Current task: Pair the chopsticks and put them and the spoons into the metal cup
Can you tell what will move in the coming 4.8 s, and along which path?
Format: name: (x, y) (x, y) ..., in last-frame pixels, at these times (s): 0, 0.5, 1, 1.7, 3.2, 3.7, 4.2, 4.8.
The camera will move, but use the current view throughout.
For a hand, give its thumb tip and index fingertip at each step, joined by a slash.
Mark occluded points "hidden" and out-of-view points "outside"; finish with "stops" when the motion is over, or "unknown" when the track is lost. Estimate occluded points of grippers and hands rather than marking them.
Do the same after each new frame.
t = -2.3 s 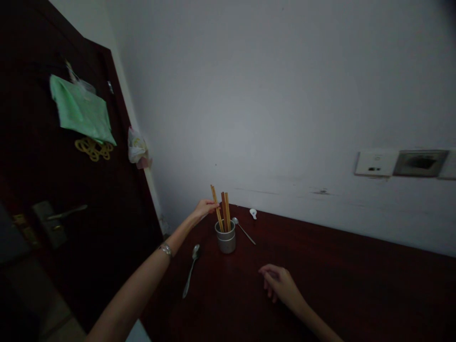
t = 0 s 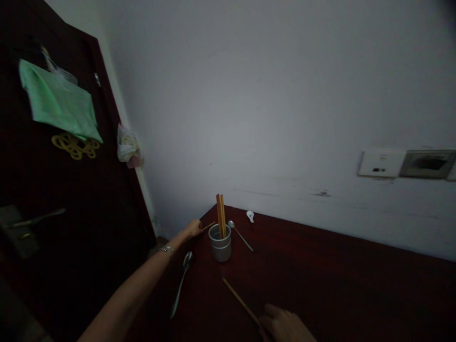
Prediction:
wooden chopstick: (247, 308) (254, 321) stops
wooden chopstick: hidden hidden hidden hidden (166, 281) (159, 299) stops
right hand: (268, 330)/(260, 333) (268, 326)/(262, 330) (274, 320)/(264, 321) (290, 320)/(279, 321) (266, 258)/(268, 260) (274, 262)/(275, 261) (271, 257)/(273, 260) (227, 218)/(228, 215)

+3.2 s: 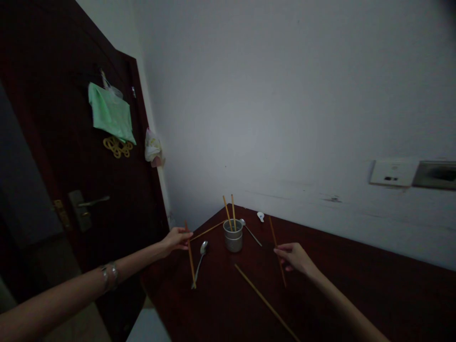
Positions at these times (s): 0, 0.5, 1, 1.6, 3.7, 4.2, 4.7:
wooden chopstick: (190, 256) (181, 273) (186, 265) stops
wooden chopstick: (277, 251) (283, 257) (279, 256) (281, 237) stops
wooden chopstick: (227, 213) (227, 213) (227, 213) (227, 213) (235, 212) (238, 215) (240, 214)
wooden chopstick: (234, 213) (234, 213) (234, 213) (234, 213) (260, 266) stops
left hand: (195, 233)/(191, 235) (186, 254)/(182, 248) (195, 237)/(191, 229) (232, 218)/(230, 219) (235, 211)/(233, 212) (239, 218)/(235, 219) (240, 216)/(236, 218)
right hand: (274, 250)/(275, 252) (282, 257)/(282, 257) (279, 252)/(281, 255) (240, 214)/(240, 212) (255, 254)/(253, 252) stops

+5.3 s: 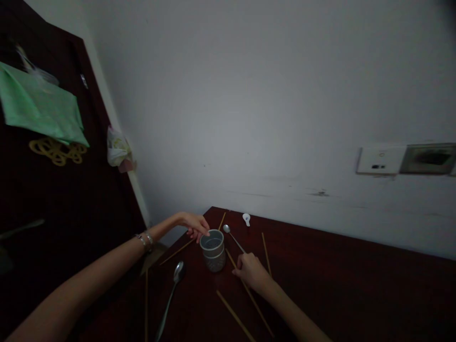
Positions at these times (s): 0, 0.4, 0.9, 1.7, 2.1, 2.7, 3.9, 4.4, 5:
metal cup: (213, 251) (210, 237) (207, 210) (209, 212) stops
wooden chopstick: (179, 251) (179, 251) (179, 251) (179, 251) (186, 245) (191, 246) (185, 257) stops
wooden chopstick: (247, 290) (247, 290) (247, 290) (248, 290) (248, 290) (242, 286) (240, 277) stops
left hand: (210, 236)/(208, 239) (202, 225)/(201, 228) (201, 206)/(201, 208) (205, 205)/(204, 210) (199, 232)/(197, 232) (194, 246)/(197, 244) (316, 278)/(314, 277) (342, 298)/(327, 278) (346, 301)/(330, 283)
right hand: (236, 272)/(238, 270) (238, 262)/(241, 264) (252, 236)/(254, 243) (243, 270)/(243, 268) (242, 281)/(240, 274) (234, 275)/(234, 273) (410, 331)/(399, 318) outside outside

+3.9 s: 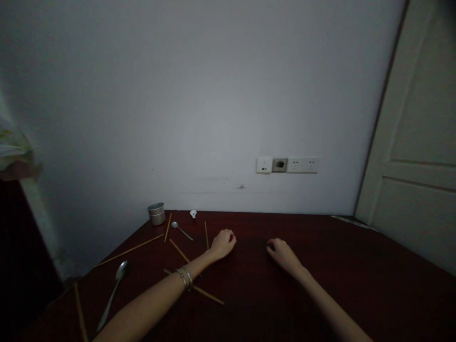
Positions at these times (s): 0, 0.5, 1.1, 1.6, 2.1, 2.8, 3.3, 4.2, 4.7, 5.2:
wooden chopstick: (81, 314) (81, 314) (81, 314) (81, 314) (81, 314) (81, 314) (81, 314) (84, 331) (81, 323) (77, 316)
left hand: (234, 237)/(234, 239) (247, 245)/(241, 239) (248, 246)/(242, 241) (247, 246)/(242, 241) (247, 246)/(243, 241) (216, 229)/(219, 227) (116, 244)/(116, 248) (92, 297)/(80, 308) unknown
right hand: (269, 248)/(268, 245) (284, 254)/(282, 249) (287, 258)/(283, 251) (286, 259)/(282, 251) (286, 259)/(283, 251) (250, 251)/(245, 245) (201, 260)/(195, 260) (183, 261)/(185, 258) (185, 258)/(185, 258) (185, 258)/(186, 257)

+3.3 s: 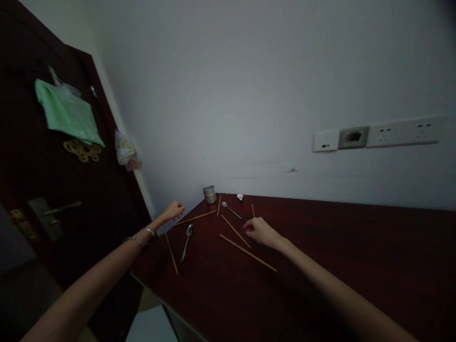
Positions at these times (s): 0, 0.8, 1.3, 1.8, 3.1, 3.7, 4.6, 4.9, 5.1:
wooden chopstick: (172, 254) (173, 258) (171, 254) (169, 249) (312, 250) (304, 253) (304, 259) (306, 259) (308, 261)
wooden chopstick: (235, 231) (233, 228) (233, 228) (233, 228) (316, 251) (309, 256) (310, 261) (313, 262) (314, 263)
left hand: (185, 210)/(185, 213) (175, 241)/(170, 245) unknown
right hand: (249, 232)/(243, 231) (232, 231)/(235, 230) (234, 230)/(235, 230) (235, 229)/(235, 229) (310, 241)/(309, 242) (303, 247)/(305, 246) (301, 252)/(306, 251) (301, 253)/(307, 252) (300, 253)/(308, 254)

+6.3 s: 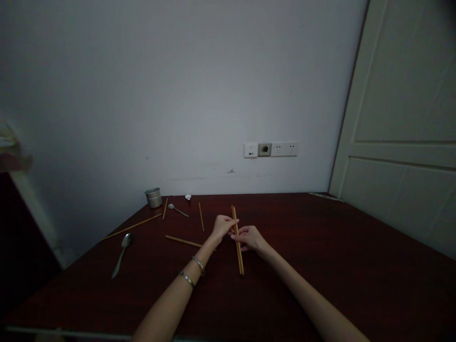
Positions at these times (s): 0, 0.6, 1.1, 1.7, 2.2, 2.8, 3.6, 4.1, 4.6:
wooden chopstick: (133, 226) (133, 226) (133, 226) (133, 226) (133, 226) (133, 226) (133, 226) (139, 219) (142, 219)
wooden chopstick: (237, 240) (234, 248) (229, 254) (230, 257) stops
wooden chopstick: (239, 240) (236, 247) (232, 254) (233, 257) stops
left hand: (240, 219)/(236, 226) (233, 226)/(229, 227) (232, 233)/(227, 229) (230, 233)/(227, 230) (232, 228)/(227, 230) (233, 217)/(229, 222) (158, 212)/(157, 214) (140, 222)/(140, 223) (144, 225)/(143, 226)
right hand: (230, 236)/(237, 236) (226, 243)/(235, 241) (227, 244)/(234, 250) (228, 246)/(234, 250) (230, 247)/(234, 251) (234, 232)/(235, 235) (214, 219)/(213, 220) (206, 217)/(205, 219) (200, 223)/(198, 224)

